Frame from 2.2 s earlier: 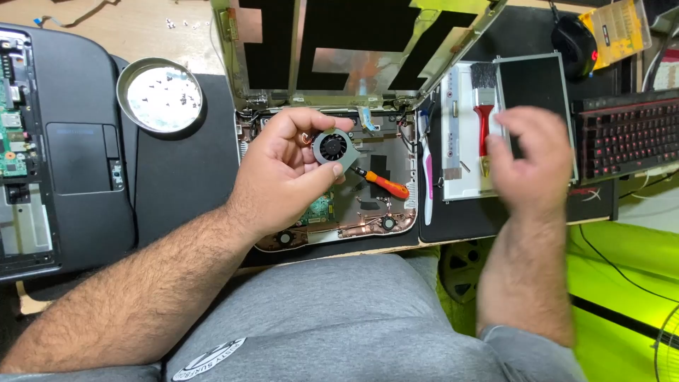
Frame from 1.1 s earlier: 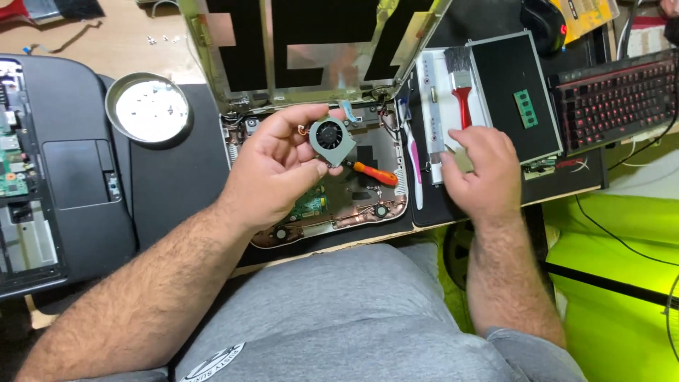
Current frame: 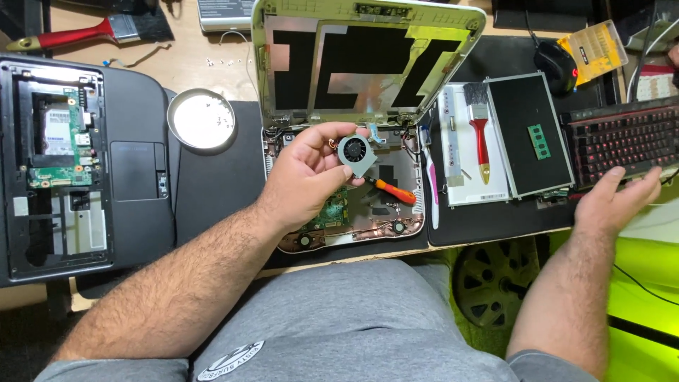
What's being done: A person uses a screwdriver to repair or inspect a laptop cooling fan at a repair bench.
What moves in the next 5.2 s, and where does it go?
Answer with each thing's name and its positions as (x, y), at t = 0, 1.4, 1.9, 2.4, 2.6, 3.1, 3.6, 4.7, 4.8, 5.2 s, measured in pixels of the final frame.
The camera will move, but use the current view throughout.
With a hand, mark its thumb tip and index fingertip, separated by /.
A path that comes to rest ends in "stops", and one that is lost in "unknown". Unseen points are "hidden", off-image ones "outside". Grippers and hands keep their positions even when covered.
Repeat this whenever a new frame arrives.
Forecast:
orange-red screwdriver: (390, 189) (390, 189) (408, 182) (545, 168) (529, 166) (568, 70) (576, 58) (556, 79) (557, 78) (552, 84)
yellow screwdriver bit case: (594, 52) (594, 52) (594, 52) (594, 52) (594, 52) (597, 42) (595, 33) (594, 42) stops
right hand: (622, 171)/(660, 169) (421, 197)/(419, 182) (410, 191)/(418, 179) (546, 159)/(546, 157) (502, 142)/(513, 171) (555, 69)/(566, 54) (563, 49)/(571, 40) (552, 90)/(559, 50) (557, 90)/(563, 51) (549, 98)/(549, 54)

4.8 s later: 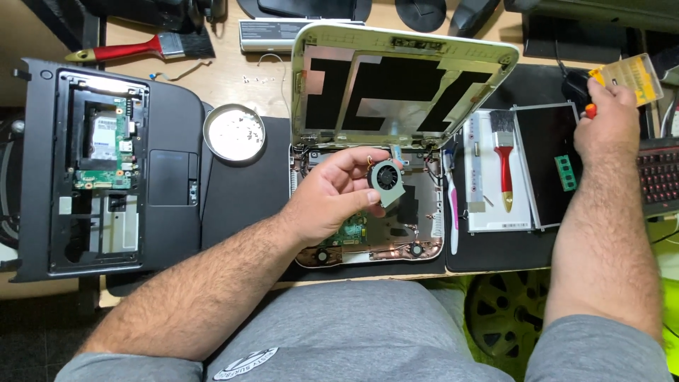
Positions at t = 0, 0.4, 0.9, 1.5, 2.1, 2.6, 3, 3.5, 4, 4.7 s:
orange-red screwdriver: (590, 110) (584, 116) (586, 108) (583, 114) (589, 112) (625, 101) (528, 163) (466, 144) (457, 160) (451, 161)
yellow screwdriver bit case: (630, 79) (631, 80) (631, 80) (632, 80) (632, 79) (614, 83) stops
right hand: (589, 121)/(597, 82) (581, 129)/(582, 85) (584, 121)/(583, 78) (580, 126)/(579, 84) (584, 120)/(585, 83) (612, 90)/(619, 66) (537, 169)/(539, 150) (468, 152)/(511, 117) (456, 172)/(502, 153) (450, 170)/(495, 154)

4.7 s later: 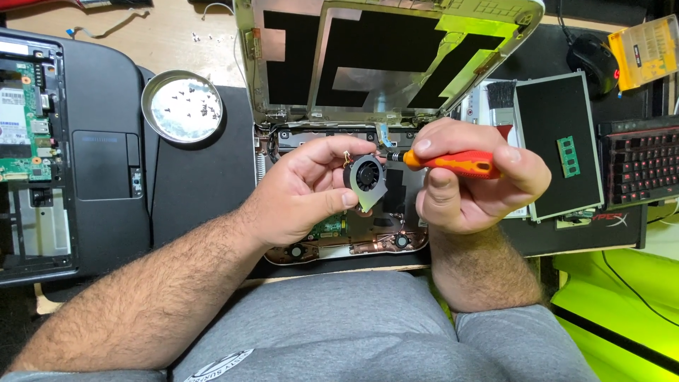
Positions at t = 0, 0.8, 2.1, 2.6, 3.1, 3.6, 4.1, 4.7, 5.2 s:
small gray laptop cooling fan: (367, 178) (368, 183) (369, 186) (371, 192) (355, 157) (356, 166) (369, 194) (365, 173) (358, 161)
orange-red screwdriver: (443, 162) (431, 166) (429, 173) (431, 172) (468, 158) (401, 152) (402, 164) (432, 141) (452, 147)
left hand: (359, 197)/(372, 150) (359, 200)/(375, 157) (359, 202)/(378, 160) (362, 206)/(381, 166) (350, 178)/(352, 130) (354, 196)/(338, 151) (358, 189)/(366, 178) (359, 193)/(369, 149) (354, 176)/(353, 150)
right hand: (442, 171)/(503, 158) (432, 178)/(482, 162) (404, 185)/(469, 170) (404, 185)/(470, 167) (450, 151)/(483, 151) (376, 156)/(375, 153) (377, 176)/(377, 175) (439, 155)/(424, 121) (444, 157)/(499, 127)

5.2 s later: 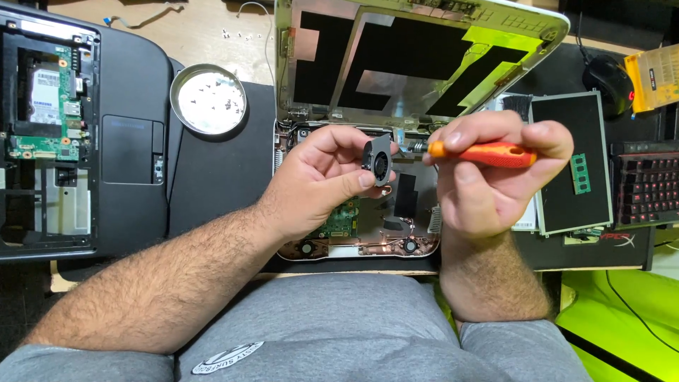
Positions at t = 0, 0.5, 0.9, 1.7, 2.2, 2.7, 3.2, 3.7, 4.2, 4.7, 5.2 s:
orange-red screwdriver: (474, 153) (455, 174) (453, 174) (450, 176) (447, 177) (448, 180) (444, 174) (443, 169) (442, 167) (453, 170) (433, 149)
left hand: (373, 176)/(374, 150) (376, 181)/(373, 157) (377, 183)/(375, 159) (378, 190)/(374, 165) (376, 187)/(371, 166) (378, 193)/(372, 171) (374, 187)/(368, 165) (375, 185)/(366, 165) (374, 185)/(367, 165) (376, 189)/(369, 167) (371, 179)/(373, 148)
right hand: (465, 162)/(523, 136) (444, 182)/(514, 172) (443, 182)/(509, 172) (437, 187)/(504, 178) (434, 188)/(497, 178) (422, 188)/(494, 185) (447, 191)/(493, 177) (442, 179)/(492, 167) (440, 177)/(485, 170) (457, 179)/(476, 152) (428, 153)/(449, 141)

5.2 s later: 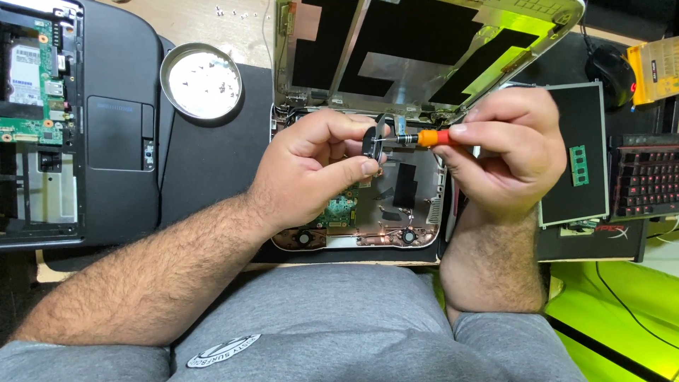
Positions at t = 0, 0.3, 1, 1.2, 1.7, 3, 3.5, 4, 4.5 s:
orange-red screwdriver: (439, 138) (436, 139) (431, 143) (435, 146) (433, 156) (430, 156) (426, 152) stops
left hand: (375, 168)/(377, 136) (374, 166)/(377, 130) (369, 158)/(374, 119) (368, 155)/(372, 124) (372, 166)/(378, 132) (374, 170)/(380, 137) stops
right hand: (434, 142)/(457, 129) (430, 153)/(441, 128) (420, 147)/(425, 131) (416, 149)/(430, 134) (421, 156)/(433, 146) (416, 160)/(435, 147) (412, 157)/(432, 145) (410, 156)/(423, 140) (412, 160)/(418, 141)

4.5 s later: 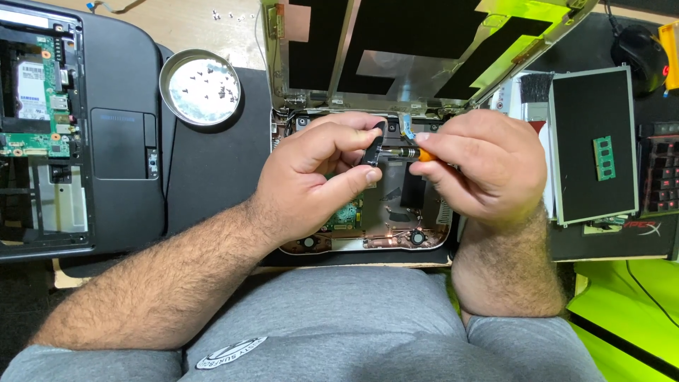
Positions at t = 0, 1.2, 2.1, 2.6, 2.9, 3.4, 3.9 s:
orange-red screwdriver: (425, 155) (425, 150) (419, 157) (427, 156) (402, 154) stops
right hand: (414, 163)/(421, 142) (408, 162)/(419, 145) (410, 162)/(408, 152) (409, 167)/(413, 149) (402, 154)/(409, 149) (398, 151)/(405, 144) (399, 148)/(416, 150)

